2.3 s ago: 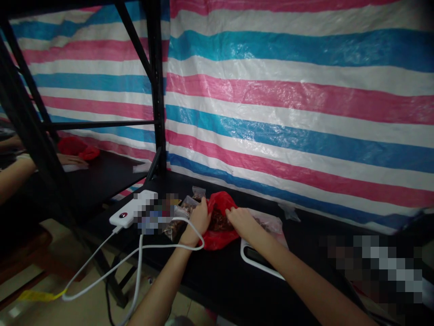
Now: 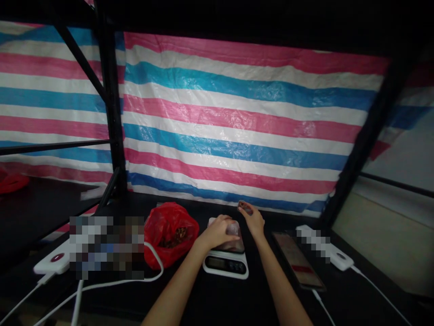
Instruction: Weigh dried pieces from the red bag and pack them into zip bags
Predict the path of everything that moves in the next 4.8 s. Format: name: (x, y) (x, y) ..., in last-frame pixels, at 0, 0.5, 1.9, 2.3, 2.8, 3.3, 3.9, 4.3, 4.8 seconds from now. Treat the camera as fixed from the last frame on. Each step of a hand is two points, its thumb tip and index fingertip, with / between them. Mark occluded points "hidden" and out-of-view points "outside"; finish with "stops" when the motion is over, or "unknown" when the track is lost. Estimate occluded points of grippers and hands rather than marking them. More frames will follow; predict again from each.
red plastic bag of dried pieces: (171, 234) (171, 234) (171, 234) (171, 234) (171, 234) (170, 234) (167, 244) (169, 241) hidden
small clear plastic cup: (245, 208) (245, 208) (230, 212) (242, 206) (240, 201) (189, 227) (174, 241) (170, 244) (170, 247)
small clear zip bag: (232, 232) (223, 217) (218, 226) (224, 221) (223, 235) stops
left hand: (239, 239)/(238, 222) (226, 213)/(227, 204) (226, 218)/(229, 215) (233, 227)/(231, 214) (217, 216)/(220, 215) (165, 239)/(151, 218) (154, 265)/(147, 250) (165, 253)/(159, 235) unknown
right hand: (240, 206)/(242, 202) (242, 208)/(245, 202) (233, 216)/(229, 205) (242, 208)/(243, 200) (244, 205)/(245, 195) (192, 233)/(187, 218) (179, 242)/(171, 240) (178, 247)/(167, 245) (175, 253)/(167, 243)

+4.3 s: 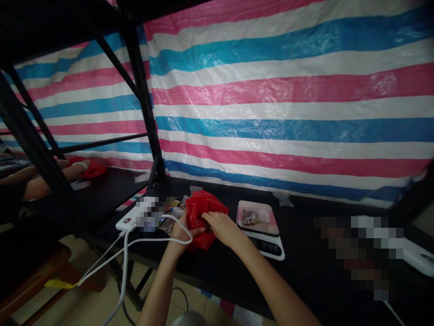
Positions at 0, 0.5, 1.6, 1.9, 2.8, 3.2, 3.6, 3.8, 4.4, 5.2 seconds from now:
small clear plastic cup: (204, 220) (205, 223) (207, 211) (214, 203) (263, 200) (266, 198) stops
right hand: (211, 223)/(202, 221) (209, 228)/(202, 219) (205, 218)/(206, 207) (212, 212)/(213, 199) (260, 206)/(262, 196) (263, 204)/(266, 193) stops

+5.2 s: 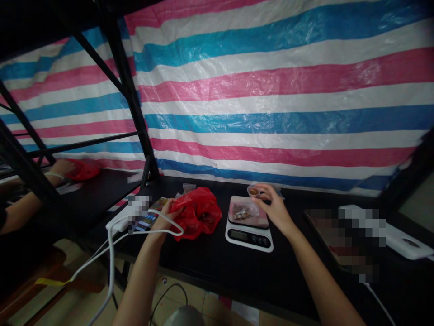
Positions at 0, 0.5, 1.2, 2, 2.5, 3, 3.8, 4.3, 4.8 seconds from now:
small clear plastic cup: (256, 192) (256, 192) (255, 193) (256, 193) (258, 191) (265, 190) (259, 190) stops
left hand: (185, 207)/(179, 204) (189, 206)/(186, 203) (175, 209)/(172, 204) (222, 238)/(220, 239) (196, 214)/(197, 210) (261, 224)/(259, 203) (248, 200)/(257, 196) (249, 200)/(255, 195) (251, 200)/(253, 193)
right hand: (252, 197)/(255, 186) (252, 198)/(255, 187) (251, 199)/(255, 187) (252, 198)/(255, 187) (255, 197)/(257, 186) (260, 194)/(265, 184) (261, 197)/(258, 184) (260, 200)/(260, 188) (263, 194)/(262, 184)

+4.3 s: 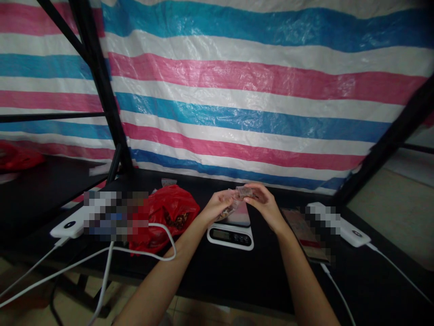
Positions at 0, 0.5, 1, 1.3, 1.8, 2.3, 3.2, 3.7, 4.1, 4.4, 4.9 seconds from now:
red plastic bag of dried pieces: (165, 218) (165, 218) (165, 218) (163, 218) (161, 215) (161, 214) (159, 214) (168, 207) (168, 205) (167, 210) (161, 214)
small clear plastic cup: (245, 192) (246, 189) (250, 187) (236, 202) (244, 191) (241, 195) (172, 211) (173, 211) (174, 212) (178, 211) (227, 188)
left hand: (235, 199)/(240, 193) (237, 199)/(238, 191) (229, 209)/(230, 189) (173, 217)/(183, 197) (164, 195)/(177, 193) (175, 185)/(177, 189) (157, 240)/(159, 225) (164, 233)/(170, 229) (161, 226)/(169, 222) (154, 233)/(162, 229) (180, 230)/(184, 213)
right hand: (245, 199)/(246, 187) (249, 193)/(248, 182) (255, 190)/(253, 182) (243, 203)/(242, 197) (252, 196)/(243, 185) (248, 196)/(240, 186) (176, 212)/(170, 212) (176, 217)/(173, 216) (178, 217)/(167, 215) (177, 221)/(172, 210) (227, 195)/(226, 181)

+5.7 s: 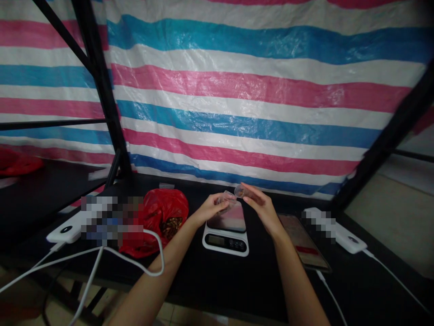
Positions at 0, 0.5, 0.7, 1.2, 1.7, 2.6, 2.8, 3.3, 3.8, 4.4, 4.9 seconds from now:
small clear plastic cup: (241, 191) (238, 194) (239, 195) (244, 189) (255, 187) (253, 192) (252, 195) (249, 193) (253, 207) stops
small clear zip bag: (227, 203) (224, 207) (225, 206) (230, 203) (227, 214) (227, 214) (230, 213) (228, 202) (218, 199) (217, 198) (215, 200)
left hand: (231, 203)/(235, 199) (232, 205)/(235, 205) (232, 205)/(235, 205) (238, 211)/(235, 195) (215, 195)/(218, 193) (217, 199)/(220, 200) (231, 211)/(230, 198) (225, 201)/(230, 197) (218, 193)/(218, 190) (212, 188)/(214, 191) (205, 189)/(208, 191)
right hand: (244, 196)/(242, 184) (240, 201)/(239, 190) (240, 201)/(239, 190) (248, 194)/(250, 192) (258, 190)/(262, 181) (249, 193)/(258, 184) (247, 198)/(254, 189) (243, 199)/(246, 187) (225, 188)/(224, 189) (223, 193)/(222, 190) (224, 191)/(225, 185)

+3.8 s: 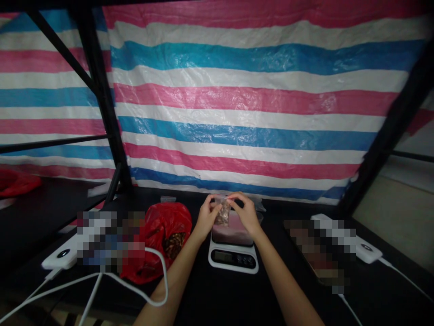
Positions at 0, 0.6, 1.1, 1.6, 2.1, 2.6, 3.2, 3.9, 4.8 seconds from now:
small clear zip bag: (223, 211) (221, 210) (219, 213) (219, 214) (220, 215) (221, 217) (219, 218) (225, 222) (222, 217)
left hand: (222, 204)/(222, 201) (216, 200)/(218, 203) (208, 201)/(212, 203) (208, 202)/(212, 203) (215, 203)/(215, 203) (215, 203)/(217, 203) (212, 206)/(217, 207) (219, 208)/(225, 210) (216, 206)/(218, 207)
right hand: (229, 199)/(228, 200) (228, 204)/(227, 201) (228, 203)/(229, 196) (227, 204)/(239, 200) (228, 202)/(239, 191) (227, 204)/(238, 199) (225, 206)/(235, 206) (225, 208)/(237, 208) (225, 206)/(233, 201)

